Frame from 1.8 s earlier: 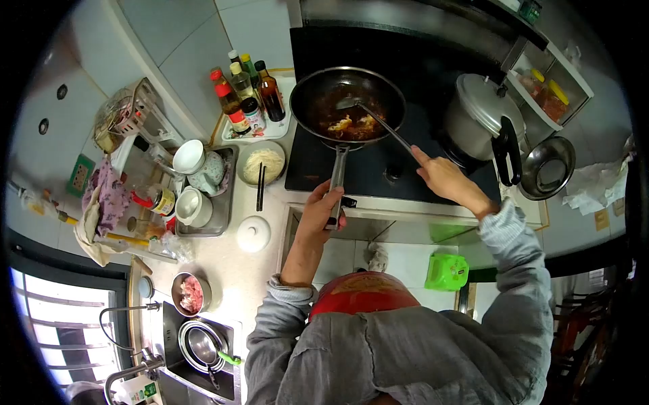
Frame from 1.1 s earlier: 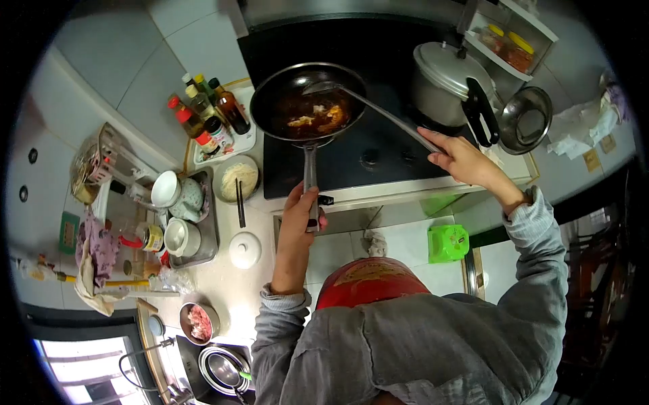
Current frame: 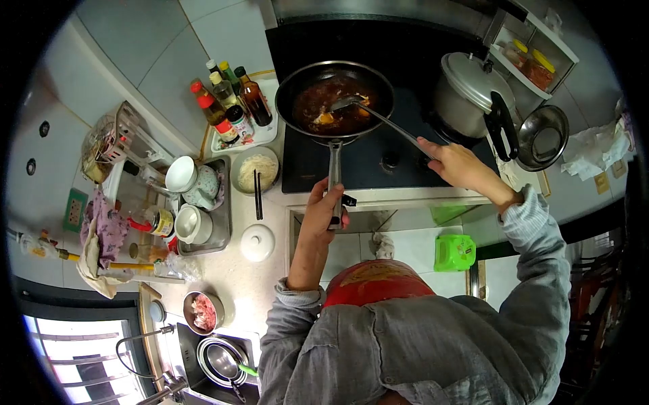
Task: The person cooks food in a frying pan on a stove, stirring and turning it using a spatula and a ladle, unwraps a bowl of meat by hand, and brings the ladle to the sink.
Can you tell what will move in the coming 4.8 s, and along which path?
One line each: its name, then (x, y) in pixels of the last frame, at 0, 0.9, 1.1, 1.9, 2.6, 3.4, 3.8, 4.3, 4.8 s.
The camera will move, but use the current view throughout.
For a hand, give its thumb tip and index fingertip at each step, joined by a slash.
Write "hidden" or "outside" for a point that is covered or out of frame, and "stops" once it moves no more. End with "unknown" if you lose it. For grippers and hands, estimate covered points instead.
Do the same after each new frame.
long-handled steel ladle: (385, 120) (359, 120) (366, 146) (380, 130) (388, 119) (376, 120) (380, 119) (390, 125) (380, 122)
left hand: (340, 185)/(335, 179) (342, 187)/(334, 178) (342, 201)/(340, 193) (379, 190)/(370, 182) (303, 236)/(305, 231) (320, 241)/(315, 230) (340, 252)/(336, 245) (336, 266)/(331, 260) (317, 317)/(319, 318)
right hand: (434, 164)/(421, 137) (414, 162)/(401, 138) (428, 182)/(412, 157) (434, 166)/(428, 139) (419, 157)/(416, 134) (395, 156)/(395, 140) (395, 163)/(398, 141) (413, 165)/(411, 144) (404, 157)/(403, 136)

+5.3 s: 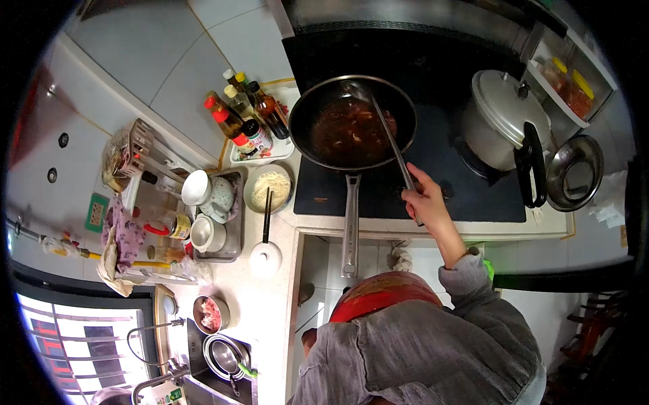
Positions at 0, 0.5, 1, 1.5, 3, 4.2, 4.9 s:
long-handled steel ladle: (392, 145) (388, 141) (408, 153) (415, 157) (385, 167) stops
left hand: (315, 328)/(318, 330) (315, 325)/(318, 328) (317, 321)/(319, 325) (317, 326)/(319, 327) (318, 317)/(319, 319) (323, 311)/(325, 313) (324, 319)/(326, 321)
right hand: (405, 194)/(408, 166) (416, 207)/(414, 176) (425, 210)/(428, 181) (431, 225)/(435, 192) (429, 260)/(415, 262) (444, 227)/(445, 230) (445, 199)/(446, 186)

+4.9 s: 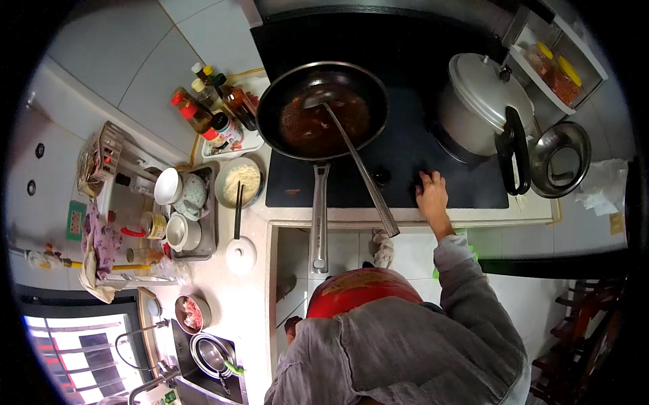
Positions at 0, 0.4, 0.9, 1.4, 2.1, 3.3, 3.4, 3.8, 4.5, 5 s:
long-handled steel ladle: (355, 155) (355, 155) (355, 155) (355, 155) (355, 155) (345, 151) (345, 139) (380, 121) (359, 123) (354, 144)
left hand: (305, 312)/(308, 314) (305, 311)/(308, 313) (303, 307)/(306, 309) (301, 230)/(317, 221) (316, 217)/(330, 207) (317, 216)/(327, 209) (316, 216)/(328, 210) (308, 240)/(321, 238) (330, 273)/(335, 276) (331, 270)/(335, 267)
right hand: (422, 187)/(422, 173) (423, 187)/(423, 173) (425, 186)/(420, 172) (425, 185)/(418, 171) (426, 189)/(418, 172) (363, 214)/(363, 170) (372, 207)/(370, 167) (403, 182)/(402, 153) (368, 182)/(376, 154) (382, 201)/(381, 170)

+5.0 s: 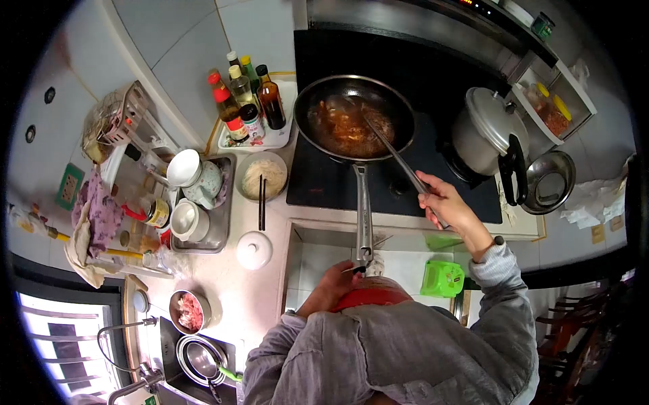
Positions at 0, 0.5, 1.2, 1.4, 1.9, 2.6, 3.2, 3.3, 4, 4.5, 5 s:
long-handled steel ladle: (391, 150) (392, 128) (415, 153) (417, 155) (413, 136) (404, 146) (399, 143) (399, 143) (381, 158) (374, 160) (384, 156)
left hand: (354, 268)/(356, 266) (318, 301)/(317, 295) (321, 293)/(325, 292) (322, 292)/(328, 292) (323, 290)/(332, 292) (322, 291)/(328, 292) (316, 291)/(324, 294) (315, 290)/(323, 294) (311, 296)/(317, 295) (294, 294)/(299, 292) (195, 296)/(190, 293)
right hand: (423, 197)/(419, 173) (415, 177)/(413, 155) (448, 216)/(444, 189) (448, 214)/(444, 189) (431, 191)/(430, 170) (417, 193)/(420, 174) (415, 192)/(417, 174) (414, 193)/(416, 174) (407, 200)/(405, 174) (400, 194)/(399, 174) (425, 188)/(412, 186)

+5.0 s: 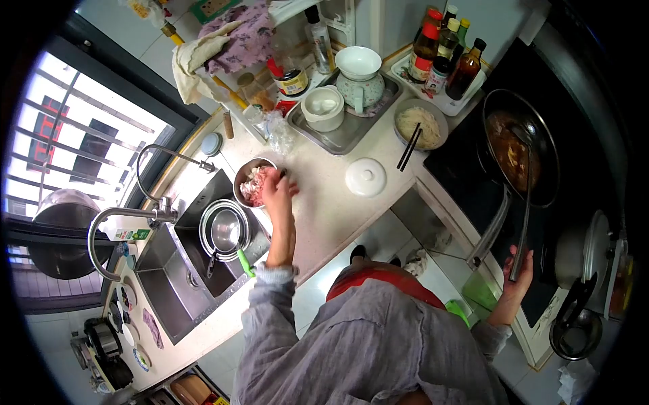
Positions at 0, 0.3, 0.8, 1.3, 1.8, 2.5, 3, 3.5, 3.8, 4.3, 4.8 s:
steel bowl of raw meat: (256, 182) (256, 182) (256, 182) (256, 182) (256, 182) (256, 182) (256, 182) (258, 195) (224, 253) (188, 353) (156, 365)
clear plastic bowl cover: (277, 132) (273, 124) (320, 172) (313, 225) (269, 202) (253, 180) (263, 177) (262, 190) (227, 243) (189, 350) (157, 362)
left hand: (286, 177)/(281, 170) (283, 130)/(269, 132) (307, 179)/(306, 183) (269, 239)/(274, 232) (233, 211)/(232, 209) (221, 186)/(225, 186) (232, 176)/(237, 176) (231, 199)/(236, 191) (211, 267)/(211, 258) (196, 363)/(198, 358) (157, 365)/(158, 364)
right hand: (531, 252)/(523, 242) (475, 260)/(472, 256) (363, 212)/(363, 199) (358, 204)/(356, 204) (290, 183)/(289, 179) (269, 158)/(272, 159) (269, 155)/(274, 162) (271, 183)/(278, 172) (235, 231)/(234, 220) (216, 310)/(216, 307) (194, 350)/(196, 346)

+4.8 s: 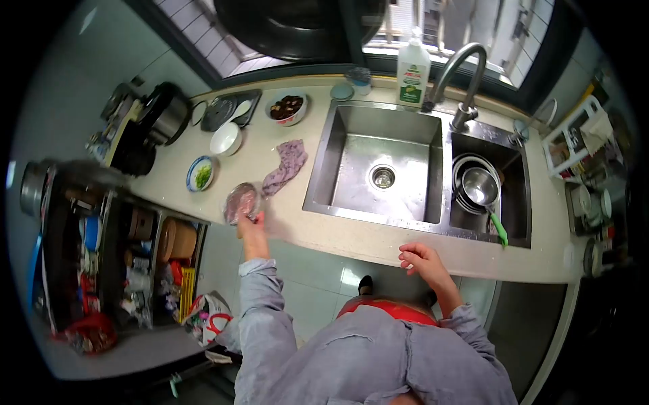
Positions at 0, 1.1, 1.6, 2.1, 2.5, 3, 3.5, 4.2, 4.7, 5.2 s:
long-handled steel ladle: (594, 340) (594, 340) (597, 335) (594, 332) (592, 343) (591, 353) (594, 345) (596, 338) hidden hidden
left hand: (247, 206)/(246, 205) (524, 275)/(522, 274) (572, 284)/(571, 284) (593, 302)/(588, 306) (596, 333)/(593, 337) (599, 328)/(596, 331) stops
right hand: (407, 253)/(402, 250) (584, 355)/(587, 355) unknown

